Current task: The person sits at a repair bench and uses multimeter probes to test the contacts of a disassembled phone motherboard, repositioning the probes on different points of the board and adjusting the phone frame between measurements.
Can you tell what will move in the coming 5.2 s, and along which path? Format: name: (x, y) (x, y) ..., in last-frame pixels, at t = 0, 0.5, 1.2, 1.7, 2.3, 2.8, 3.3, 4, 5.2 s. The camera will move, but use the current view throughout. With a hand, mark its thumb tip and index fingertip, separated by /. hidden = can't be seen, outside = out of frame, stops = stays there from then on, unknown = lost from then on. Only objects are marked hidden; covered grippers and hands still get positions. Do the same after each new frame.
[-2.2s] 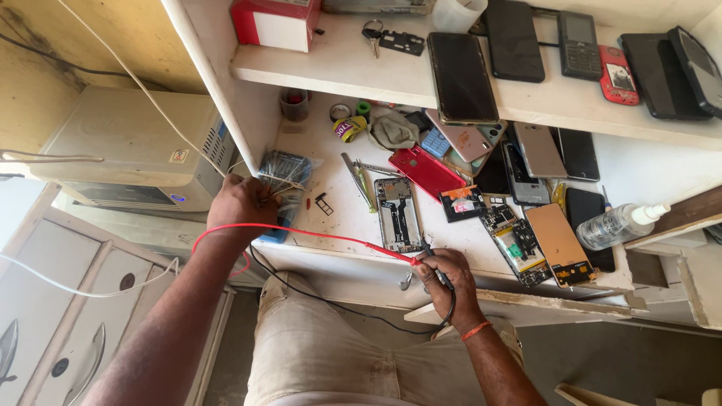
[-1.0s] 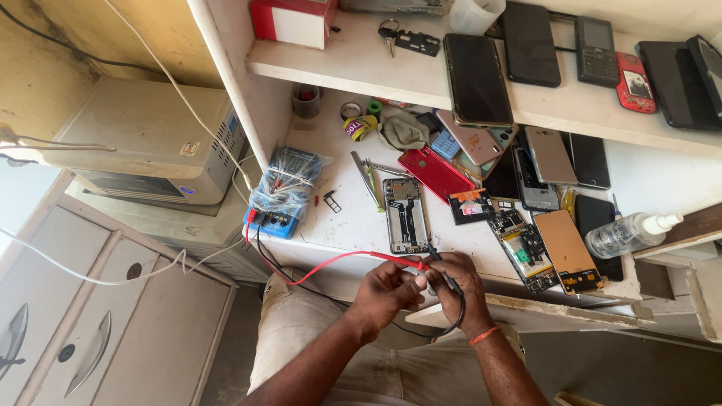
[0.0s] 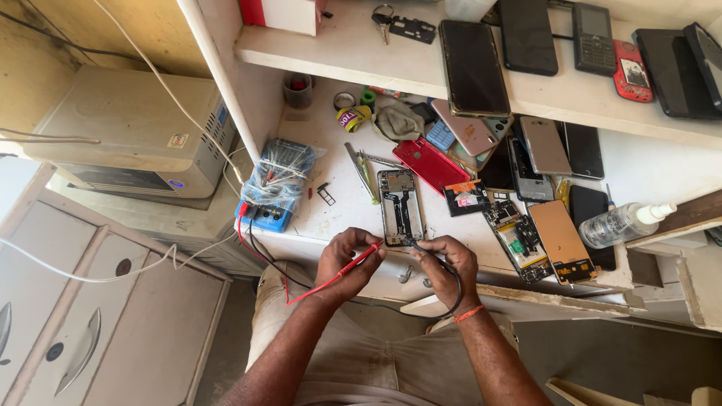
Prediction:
red multimeter probe: (360, 259) (370, 258) (377, 258) (379, 258) (379, 258) (373, 257) (372, 258) (383, 257) (377, 261)
left hand: (383, 253)/(373, 247) (394, 256)/(386, 246) (398, 257)/(391, 245) (399, 257)/(392, 245) (400, 257)/(392, 245) (398, 255)/(389, 246) (397, 256)/(388, 247) (405, 254)/(397, 245) (397, 256)/(391, 247)
right hand: (423, 253)/(420, 247) (428, 254)/(427, 250) (426, 257)/(425, 253) (427, 256)/(425, 252) (428, 257)/(426, 253) (441, 255)/(438, 252) (442, 255)/(437, 253) (442, 257)/(439, 253) (432, 260)/(431, 256)

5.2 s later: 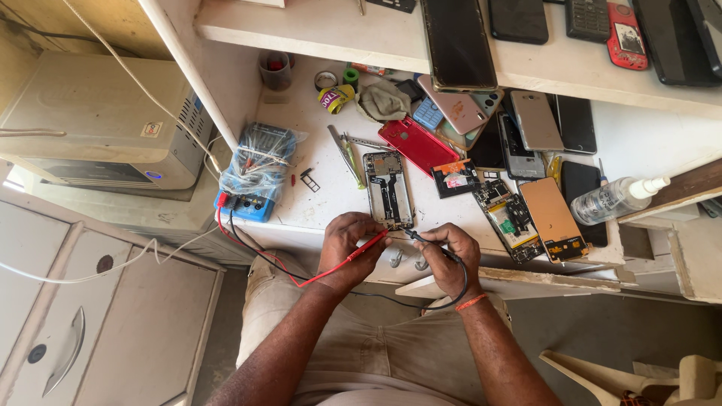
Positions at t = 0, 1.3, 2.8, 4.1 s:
right hand: (424, 242)/(423, 239) (419, 242)/(422, 240) (439, 241)/(433, 237) (431, 243)/(427, 239)

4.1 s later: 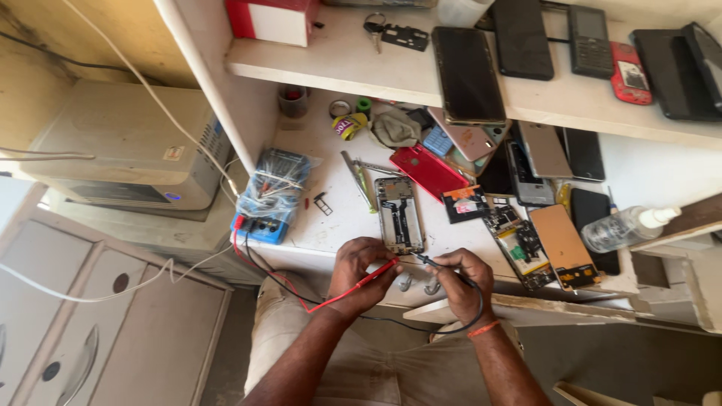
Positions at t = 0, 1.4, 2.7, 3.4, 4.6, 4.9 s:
red multimeter probe: (378, 273) (379, 272) (383, 279) (390, 282) (453, 284) (452, 273)
black multimeter probe: (438, 265) (436, 268) (426, 286) (412, 294) (357, 271) (365, 245)
left hand: (399, 268)/(392, 259) (399, 265)/(393, 256) (411, 275)/(398, 259) (410, 301)/(402, 277) (369, 264)/(373, 239) (371, 243)/(372, 227)
right hand: (440, 266)/(437, 263) (435, 267)/(432, 264) (406, 277)/(411, 265) (411, 298)/(404, 280) (433, 275)/(440, 268) (438, 265)/(445, 259)

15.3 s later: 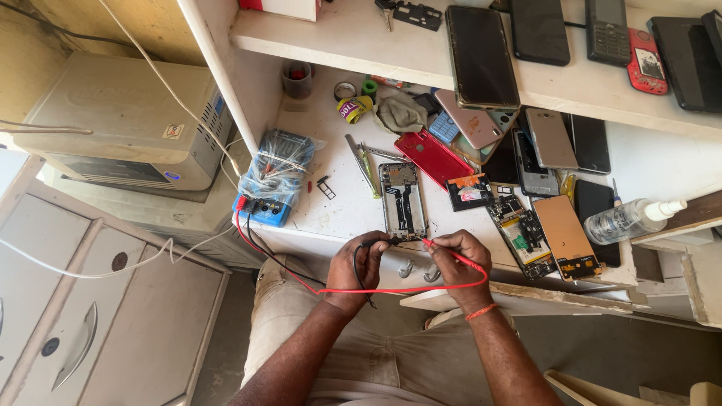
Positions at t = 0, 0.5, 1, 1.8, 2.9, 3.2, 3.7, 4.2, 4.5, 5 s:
red multimeter probe: (448, 251) (439, 256) (435, 255) (450, 254) (447, 260) (457, 247) (433, 208) stops
black multimeter probe: (379, 242) (380, 242) (381, 242) (380, 243) (385, 195) (385, 204) (388, 205) stops
left hand: (384, 242)/(385, 238) (385, 242)/(386, 238) (385, 242)/(387, 237) (386, 242)/(386, 236) (391, 191)/(389, 180) (391, 204)/(389, 190) (392, 211)/(388, 196) (392, 214)/(388, 200) (396, 215)/(391, 200) (398, 207)/(396, 190)
right hand: (435, 247)/(437, 245) (424, 251)/(427, 248) (422, 252)/(425, 248) (435, 250)/(436, 247) (435, 257)/(435, 253) (441, 240)/(444, 235) (423, 203)/(428, 198) (421, 204)/(425, 200) stops

